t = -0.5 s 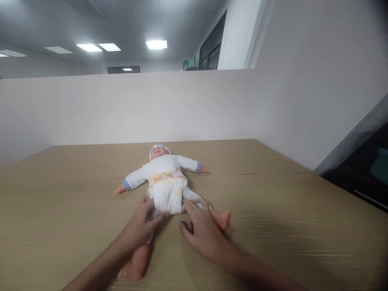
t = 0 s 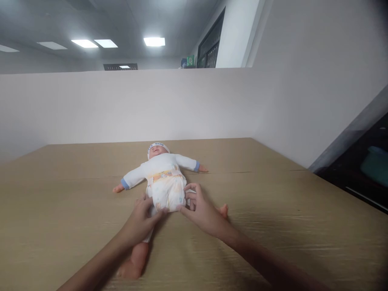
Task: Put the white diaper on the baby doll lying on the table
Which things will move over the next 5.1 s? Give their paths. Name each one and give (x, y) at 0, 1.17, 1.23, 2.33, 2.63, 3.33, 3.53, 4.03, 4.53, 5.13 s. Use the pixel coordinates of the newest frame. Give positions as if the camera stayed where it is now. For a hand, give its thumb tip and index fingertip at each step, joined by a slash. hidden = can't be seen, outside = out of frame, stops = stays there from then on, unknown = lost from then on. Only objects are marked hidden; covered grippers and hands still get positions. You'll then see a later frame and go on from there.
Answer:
left hand: (166, 207)/(165, 207) (164, 203)/(163, 207) (164, 202)/(163, 207) (167, 212)/(166, 202) (165, 210)/(166, 201) (159, 195)/(159, 209) (160, 194)/(158, 210) (154, 191)/(148, 212) (155, 194)/(145, 214) (158, 198)/(158, 212)
right hand: (179, 207)/(184, 194) (174, 199)/(174, 199) (173, 198)/(174, 199) (173, 211)/(175, 209) (176, 208)/(183, 210) (177, 192)/(186, 207) (177, 188)/(181, 204) (177, 189)/(182, 206) (174, 196)/(177, 210) (172, 203)/(173, 203)

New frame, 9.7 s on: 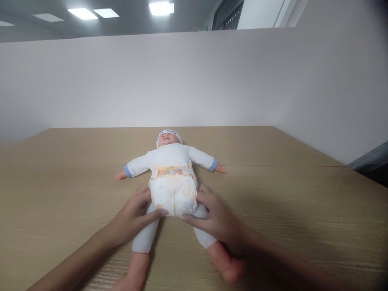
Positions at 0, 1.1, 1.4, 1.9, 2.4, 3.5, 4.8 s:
left hand: (168, 210)/(171, 197) (166, 208)/(172, 195) (163, 200)/(171, 193) (164, 198)/(168, 203) (164, 198)/(167, 203) (154, 189)/(147, 199) (138, 177)/(132, 167)
right hand: (182, 215)/(182, 209) (181, 212)/(181, 206) (183, 205)/(181, 204) (186, 194)/(185, 207) (186, 195)/(185, 207) (195, 189)/(202, 188) (209, 175)/(210, 163)

